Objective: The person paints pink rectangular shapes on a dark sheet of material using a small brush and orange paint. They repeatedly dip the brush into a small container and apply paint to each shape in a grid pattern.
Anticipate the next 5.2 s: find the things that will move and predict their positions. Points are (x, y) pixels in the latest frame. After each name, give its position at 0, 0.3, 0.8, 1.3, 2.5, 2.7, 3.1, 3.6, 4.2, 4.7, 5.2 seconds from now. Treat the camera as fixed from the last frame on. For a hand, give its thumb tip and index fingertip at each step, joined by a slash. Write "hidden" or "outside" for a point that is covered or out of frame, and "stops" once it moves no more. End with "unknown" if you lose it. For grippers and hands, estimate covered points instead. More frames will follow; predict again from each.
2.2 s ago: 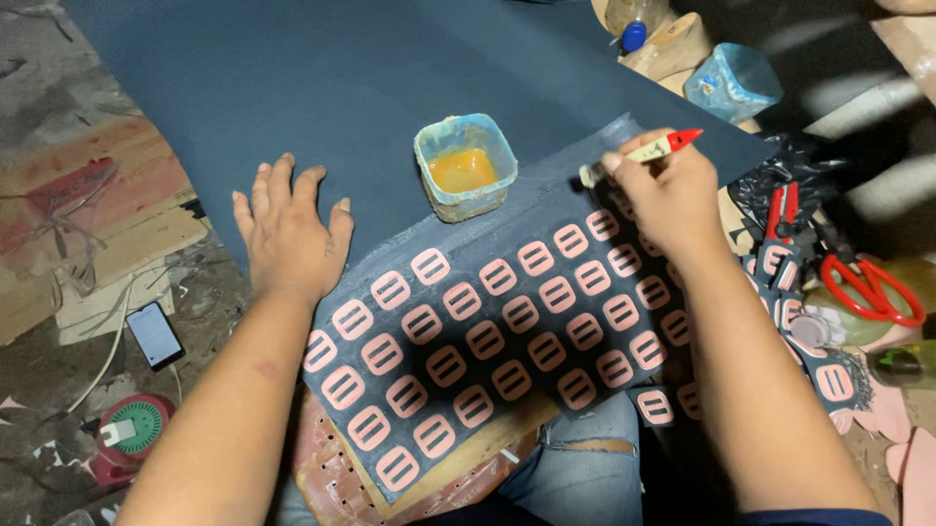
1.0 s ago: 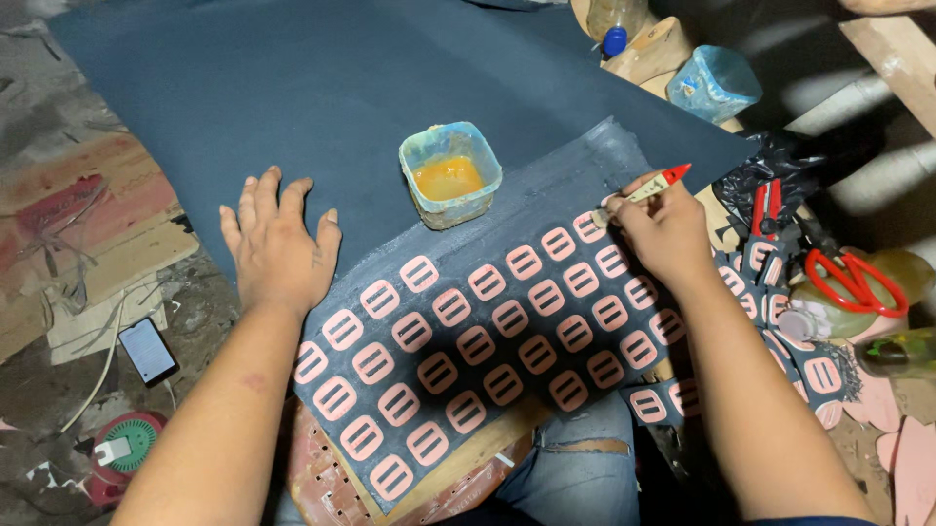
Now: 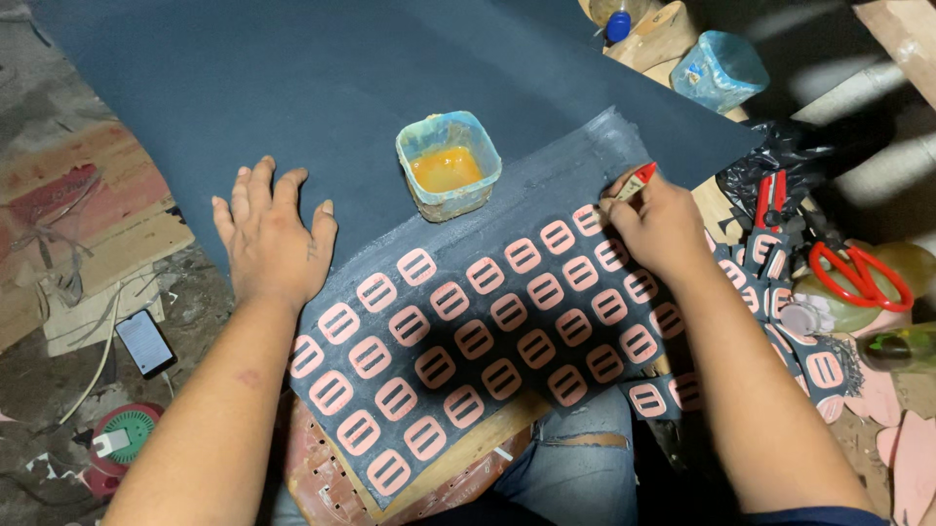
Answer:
small paintbrush with red-tipped cream handle: (627, 190) (641, 182) (630, 197) (659, 174) (617, 204) (627, 208) (636, 220) (650, 180) (646, 171) (611, 227) (627, 235)
right hand: (605, 200)/(617, 191) (617, 193)/(621, 182) (600, 213)/(602, 207) (628, 181)/(633, 178) (595, 221)/(597, 218) (611, 225)/(610, 213) (617, 233)/(615, 227) (629, 194)/(627, 193) (614, 188)/(623, 177) (598, 243)/(592, 239) (607, 249)/(601, 239)

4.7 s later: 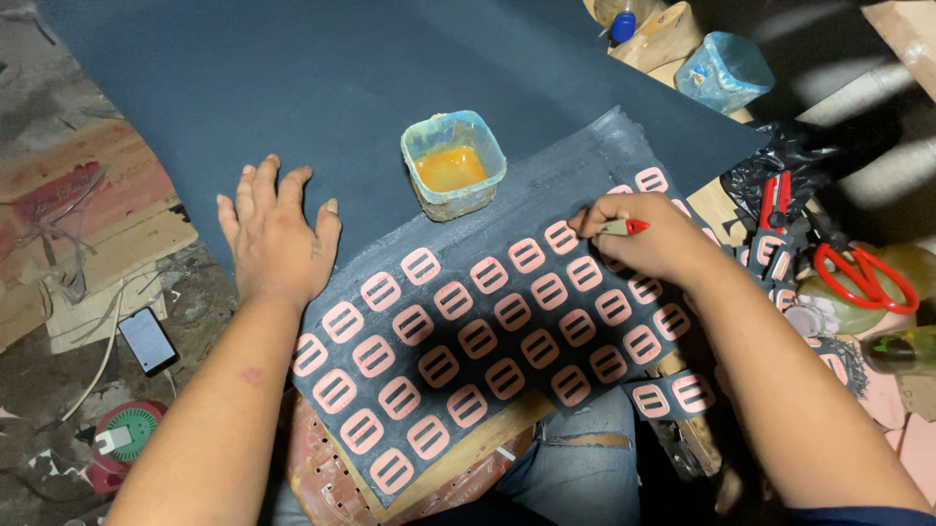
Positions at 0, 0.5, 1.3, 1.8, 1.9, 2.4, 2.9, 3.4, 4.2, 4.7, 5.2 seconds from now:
small paintbrush with red-tipped cream handle: (614, 228) (631, 236) (640, 187) (637, 188) (639, 187) (703, 292) (790, 330) (789, 345) (647, 294) (495, 131) (437, 261)
left hand: (332, 207)/(305, 173) (331, 208)/(305, 173) (330, 207)/(305, 171) (331, 209)/(304, 173) (332, 208)/(304, 172) (329, 202)/(303, 170) (317, 205)/(306, 170) (305, 209)/(298, 176) (262, 267)/(282, 263) (304, 281)/(307, 275) (335, 275)/(334, 289)
right hand: (601, 243)/(595, 239) (610, 250)/(605, 239) (611, 191)/(613, 209) (606, 198)/(608, 207) (606, 192)/(603, 200) (711, 281)/(687, 275) (786, 319)/(778, 307) (821, 345)/(786, 330) (655, 302)/(645, 280) (487, 129)/(495, 112) (430, 251)/(437, 250)

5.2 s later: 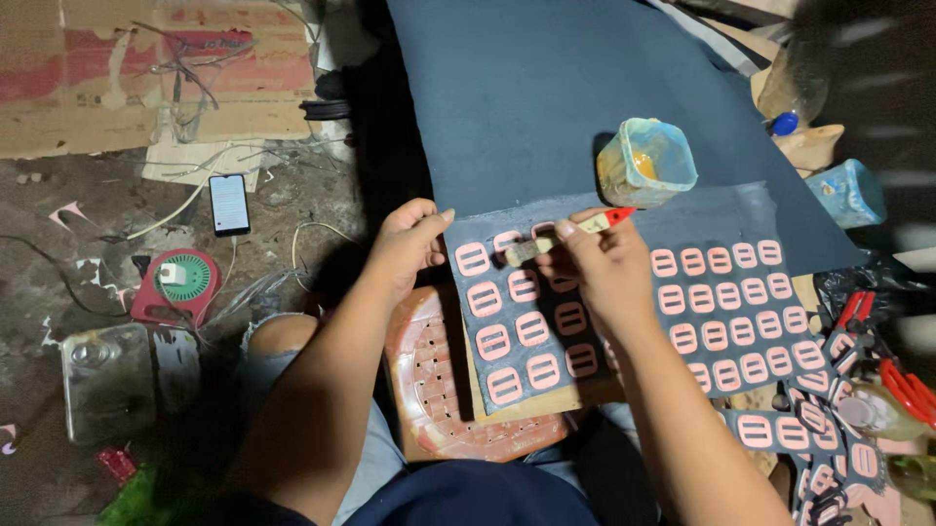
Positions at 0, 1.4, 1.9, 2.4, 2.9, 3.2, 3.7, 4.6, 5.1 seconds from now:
small paintbrush with red-tipped cream handle: (567, 234) (514, 273) (506, 266) (521, 262) (523, 260) (530, 260) (508, 289) (506, 298) (537, 262)
right hand: (568, 222)/(571, 225) (509, 294)/(510, 277) (496, 271)/(506, 257) (511, 269)/(516, 260) (509, 272)/(512, 264) (515, 271)/(518, 260) (496, 291)/(500, 276) (491, 302)/(493, 290) (526, 268)/(525, 258)

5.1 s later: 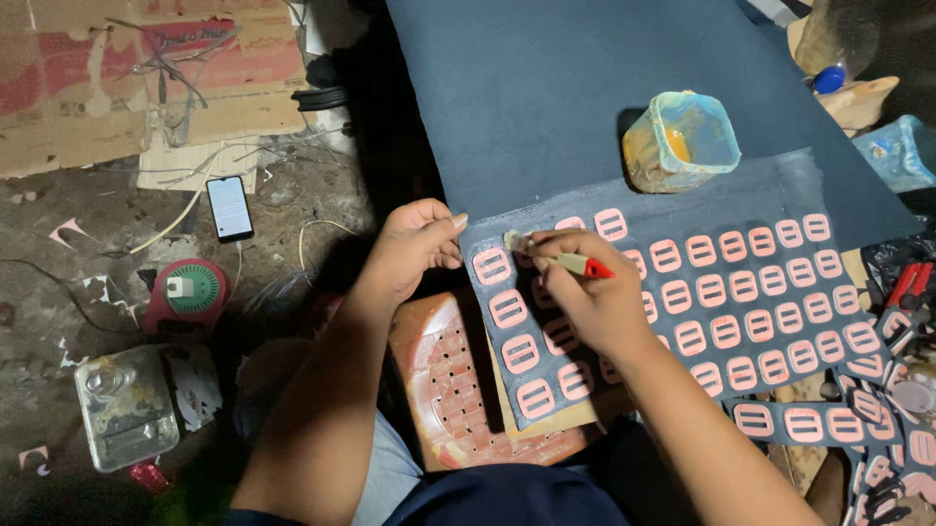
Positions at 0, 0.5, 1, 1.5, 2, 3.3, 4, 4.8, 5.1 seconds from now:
small paintbrush with red-tipped cream handle: (560, 257) (543, 226) (498, 212) (505, 272) (566, 283) (622, 238) (521, 247) (522, 261) (581, 234)
left hand: (462, 217)/(457, 228) (463, 216)/(457, 228) (462, 216)/(457, 227) (465, 217)/(456, 228) (462, 218)/(456, 230) (456, 178)/(447, 157) (500, 137)/(510, 117) (501, 140)/(513, 113) (503, 140)/(513, 128)
right hand: (549, 264)/(547, 254) (535, 239)/(532, 214) (490, 232)/(492, 213) (503, 286)/(510, 267) (544, 291)/(552, 283) (597, 239)/(607, 235) (499, 260)/(505, 252) (505, 271)/(504, 266) (554, 241)/(558, 235)

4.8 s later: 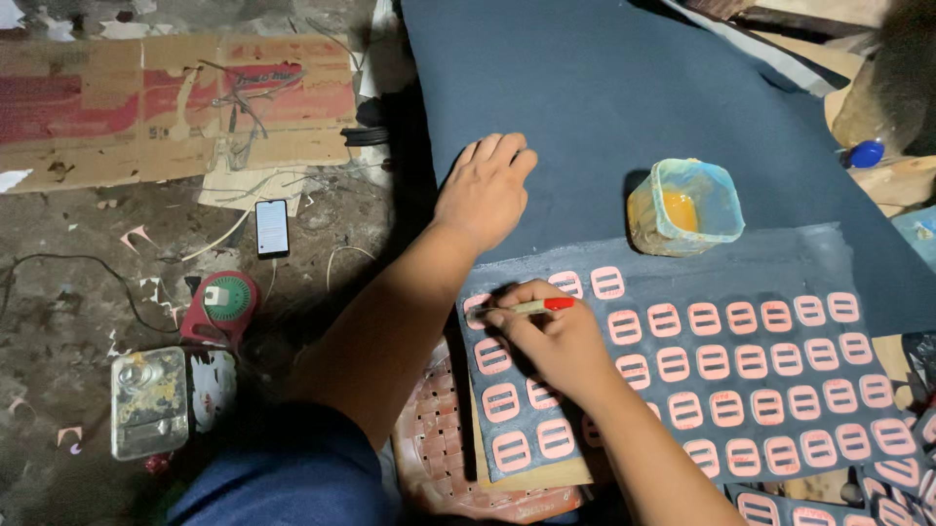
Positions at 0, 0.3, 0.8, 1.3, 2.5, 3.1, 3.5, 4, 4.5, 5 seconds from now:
small paintbrush with red-tipped cream handle: (524, 307) (585, 287) (558, 288) (521, 297) (700, 317) (733, 275) (758, 244) (793, 199) (803, 230) (580, 278)
left hand: (518, 187)/(532, 163) (522, 187)/(532, 176) (543, 184)/(538, 156) (546, 186)/(541, 157) (283, 415)/(280, 398) outside (19, 442)/(17, 420) (525, 200)/(519, 187) (533, 195)/(526, 179) (537, 192)/(536, 173)
right hand: (505, 315)/(505, 310) (556, 291)/(562, 286) (533, 291)/(543, 284) (494, 296)/(502, 301) (698, 330)/(694, 329) unknown

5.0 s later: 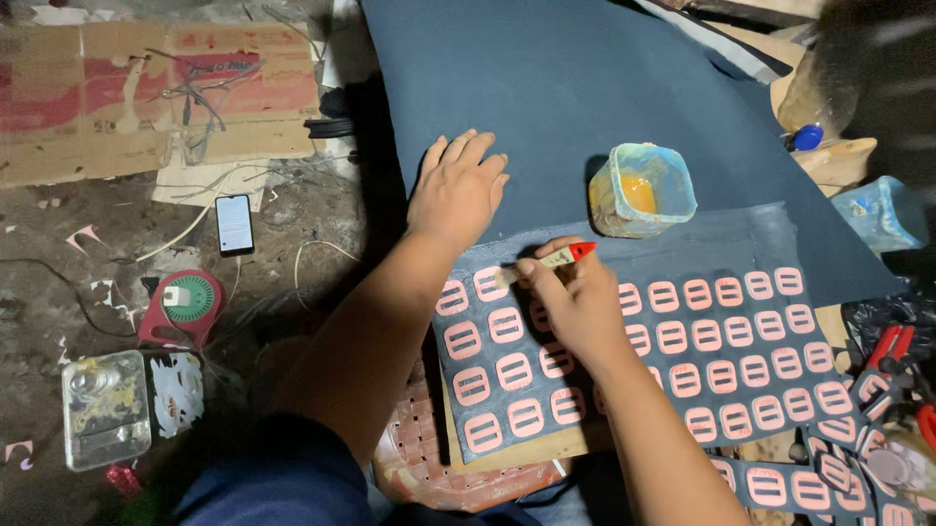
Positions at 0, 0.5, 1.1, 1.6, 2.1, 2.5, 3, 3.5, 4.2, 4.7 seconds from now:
small paintbrush with red-tipped cream handle: (547, 263) (526, 236) (515, 242) (547, 298) (526, 283) (541, 286) (557, 296) (560, 273) (506, 280) (546, 282)
right hand: (527, 265)/(537, 262) (502, 245)/(521, 239) (504, 252)/(509, 242) (533, 309)/(535, 300) (508, 290)/(511, 277) (521, 291)/(525, 286) (531, 297)/(540, 294) (538, 269)/(544, 272) (497, 298)/(497, 283) (526, 288)/(535, 283)

